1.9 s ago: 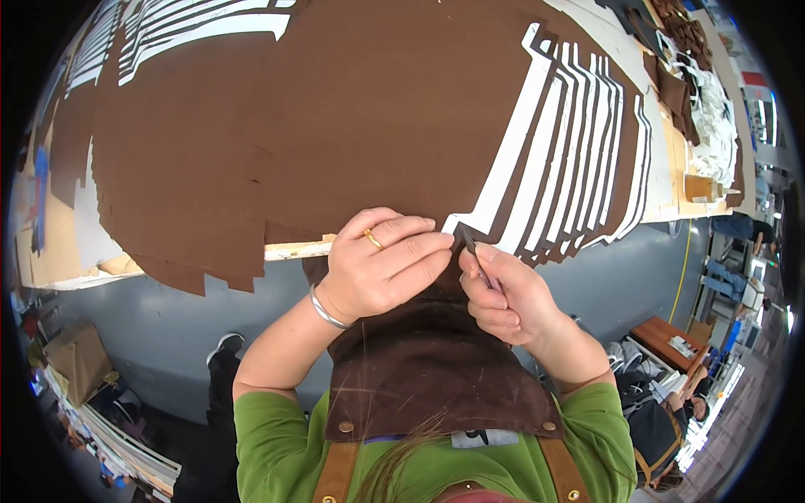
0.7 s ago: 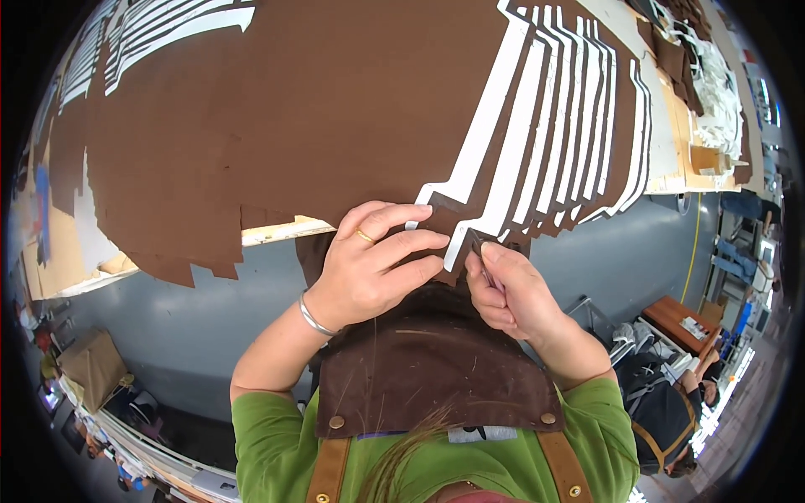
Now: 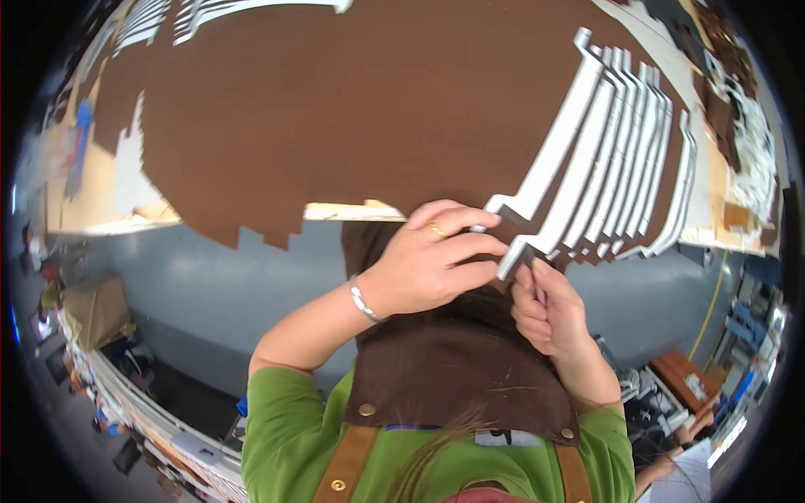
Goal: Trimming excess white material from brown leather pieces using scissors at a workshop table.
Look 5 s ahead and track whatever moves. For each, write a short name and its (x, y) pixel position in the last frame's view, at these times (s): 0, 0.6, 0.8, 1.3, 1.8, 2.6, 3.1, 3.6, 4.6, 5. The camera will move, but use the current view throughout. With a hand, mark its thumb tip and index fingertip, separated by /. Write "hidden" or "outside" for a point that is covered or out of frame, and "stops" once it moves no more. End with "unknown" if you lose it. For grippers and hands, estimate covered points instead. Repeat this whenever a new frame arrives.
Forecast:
small thread-snip scissors: (533, 277) (578, 283) (571, 285) (556, 288) (549, 276) (551, 270) (552, 271) (573, 275) (570, 267) (585, 284)
stack of brown leather pieces with white strips: (459, 119) (453, 109) (465, 104) (499, 117) (500, 115) (489, 120) (489, 119) (501, 122) stops
left hand: (485, 272)/(487, 270) (509, 215)/(503, 212) (508, 203)/(503, 199) (503, 267)/(527, 262) (489, 257)/(518, 246) (497, 260)/(506, 261) (498, 260)/(506, 260) (532, 262)/(556, 254) (517, 262)/(529, 259) (509, 258)/(541, 256)
right hand: (541, 259)/(531, 286) (590, 273)/(566, 285) (572, 271)/(557, 248) (567, 277)/(540, 289) (558, 267)/(535, 287) (559, 257)/(542, 282) (559, 260)/(544, 285) (584, 267)/(561, 282) (579, 255)/(563, 281) (600, 277)/(572, 304)

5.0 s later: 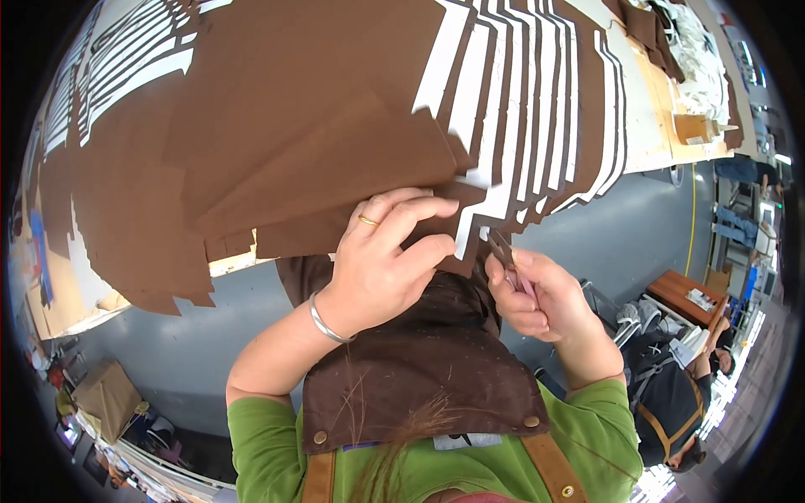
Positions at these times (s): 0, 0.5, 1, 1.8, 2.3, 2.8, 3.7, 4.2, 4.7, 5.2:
small thread-snip scissors: (507, 259) (492, 251) (490, 247) (543, 277) (517, 259) (507, 237) (506, 234) (509, 234) (528, 234) (520, 239)
stack of brown leather pieces with white strips: (365, 113) (366, 132) (359, 133) (386, 108) (396, 113) (389, 119) (388, 117) (390, 116) stops
left hand: (416, 254)/(445, 244) (433, 262)/(456, 249) (438, 254)/(457, 245) (418, 218)/(405, 217) (433, 226)/(443, 219) (441, 244)/(450, 242) (452, 244)/(453, 238) (446, 239)/(453, 235) (474, 223)/(483, 219) (466, 244)/(457, 250)
right hand: (522, 247)/(498, 284) (502, 238)/(486, 271) (497, 236)/(486, 266) (515, 281)/(518, 240) (493, 258)/(486, 240) (515, 224)/(502, 257) (512, 220)/(503, 251) (516, 224)/(508, 253) (539, 226)/(519, 251) (529, 223)/(512, 256)

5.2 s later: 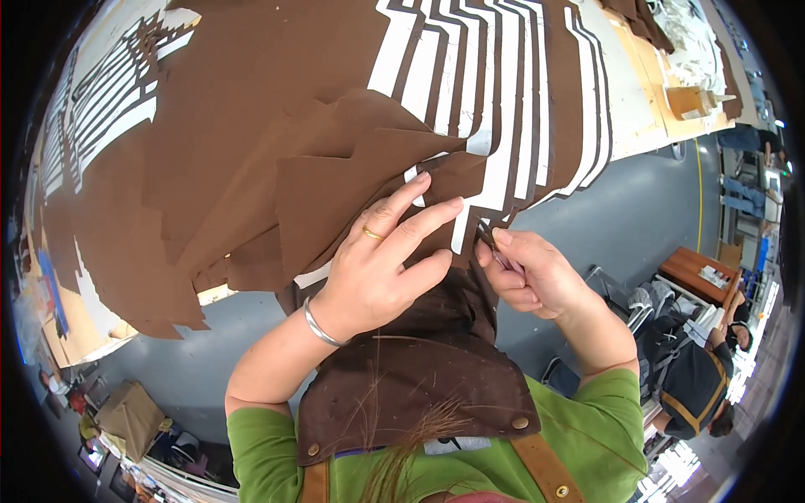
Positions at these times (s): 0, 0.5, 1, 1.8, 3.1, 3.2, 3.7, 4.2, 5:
small thread-snip scissors: (493, 245) (491, 235) (513, 229) (514, 235) (513, 227) (513, 227) (542, 222) (519, 243) (515, 235)
stack of brown leather pieces with white strips: (346, 132) (344, 134) (344, 133) (354, 129) (352, 129) (353, 129) (364, 113) (357, 123) (356, 128)
left hand: (435, 256)/(425, 264) (436, 258)/(425, 264) (418, 238)/(411, 236) (455, 248)/(463, 238) (455, 244)/(464, 231) (456, 243)/(465, 231) (461, 210)/(480, 192) (455, 243)/(465, 239) (456, 243)/(467, 241)
right hand: (501, 227)/(486, 263) (496, 219)/(490, 253) (515, 226)/(496, 246) (521, 222)/(506, 253) (517, 212)/(512, 243) (516, 210)/(513, 242) (554, 211)/(535, 234) (530, 229)/(514, 260) (521, 221)/(516, 252)

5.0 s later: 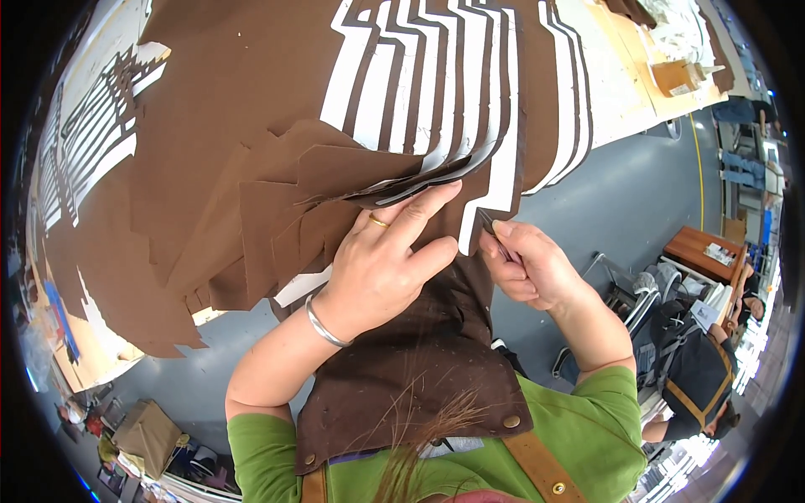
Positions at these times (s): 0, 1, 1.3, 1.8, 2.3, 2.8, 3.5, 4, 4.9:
small thread-snip scissors: (494, 235) (499, 234) (546, 214) (532, 211) (526, 221) (533, 253) (532, 243) (542, 241) (551, 235)
stack of brown leather pieces with white strips: (321, 145) (322, 138) (340, 120) (346, 138) (373, 117) (358, 135) (357, 133) (361, 132) (399, 121)
left hand: (432, 250)/(442, 246) (432, 245)/(440, 243) (383, 174)/(396, 148) (465, 222)/(506, 202) (477, 231)/(495, 221) (465, 248)/(479, 246) (459, 247)/(476, 246) (467, 243)/(484, 241) (510, 242)/(526, 230)
right hand: (500, 220)/(496, 253) (505, 224)/(502, 255) (553, 207)/(527, 215) (521, 209)/(512, 204) (508, 221)/(511, 231) (540, 241)/(527, 268) (540, 233)/(534, 262) (549, 233)/(538, 254) (536, 236)/(536, 248)

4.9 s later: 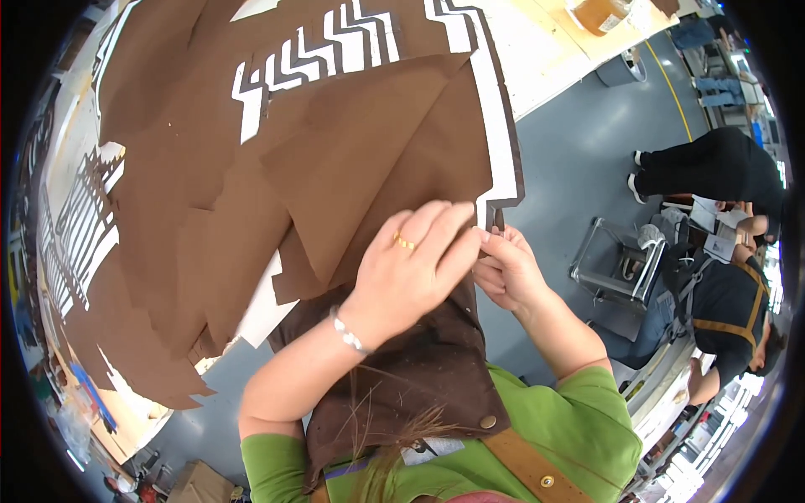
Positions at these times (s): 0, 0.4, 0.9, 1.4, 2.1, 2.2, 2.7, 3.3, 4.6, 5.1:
small thread-snip scissors: (499, 223) (499, 231) (502, 222) (498, 225) (548, 131) (551, 73) (435, 217) hidden hidden hidden
stack of brown leather pieces with white strips: (270, 176) (269, 186) (270, 181) (285, 183) (260, 186) (260, 186) (257, 176) (282, 177) (119, 276) (129, 353)
left hand: (444, 242)/(454, 227) (434, 240)/(433, 225) (439, 241)/(428, 229) (452, 245)/(438, 228) (467, 365)/(474, 344) (446, 374)/(457, 350) (279, 64)/(257, 17) (263, 121)/(269, 73) (47, 295)/(39, 306) (144, 360)/(138, 362)
right hand: (482, 228)/(487, 240) (507, 215)/(497, 248) (506, 207)/(503, 239) (497, 210)/(503, 242) (552, 134)/(536, 148) (547, 81)/(541, 88) (457, 195)/(427, 207) (350, 237)/(348, 213) (88, 100)/(105, 95) (236, 33)/(228, 20)

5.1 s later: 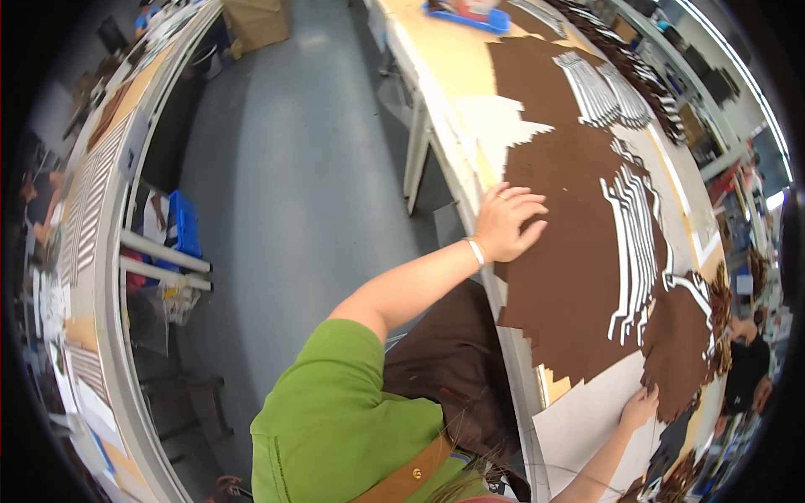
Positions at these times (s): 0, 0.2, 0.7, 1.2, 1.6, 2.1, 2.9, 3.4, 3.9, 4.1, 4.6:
clear plastic sleeve with paper sheet: (394, 98) (394, 98) (394, 98) (394, 98) (399, 106) (403, 108) (404, 105) (394, 96) (402, 102) (422, 107) (419, 114)
left hand: (539, 224)/(540, 211) (542, 224)/(540, 215) (550, 225)/(540, 224) (534, 254)/(524, 254) (423, 206)/(417, 212) (392, 144)/(394, 149) (402, 107)/(405, 113) (403, 107)/(410, 115) (383, 124)/(398, 131) (392, 113)/(405, 119) (397, 124)/(410, 135)
right hand: (645, 389)/(654, 383) (662, 378)/(670, 374) (630, 204)/(629, 194) (409, 100)/(402, 93) (395, 121)/(409, 109) (412, 111)/(410, 119) (404, 98)/(404, 114) (378, 84)/(383, 102) (406, 98)/(412, 104) (422, 119)/(423, 133) (406, 125)/(412, 134)

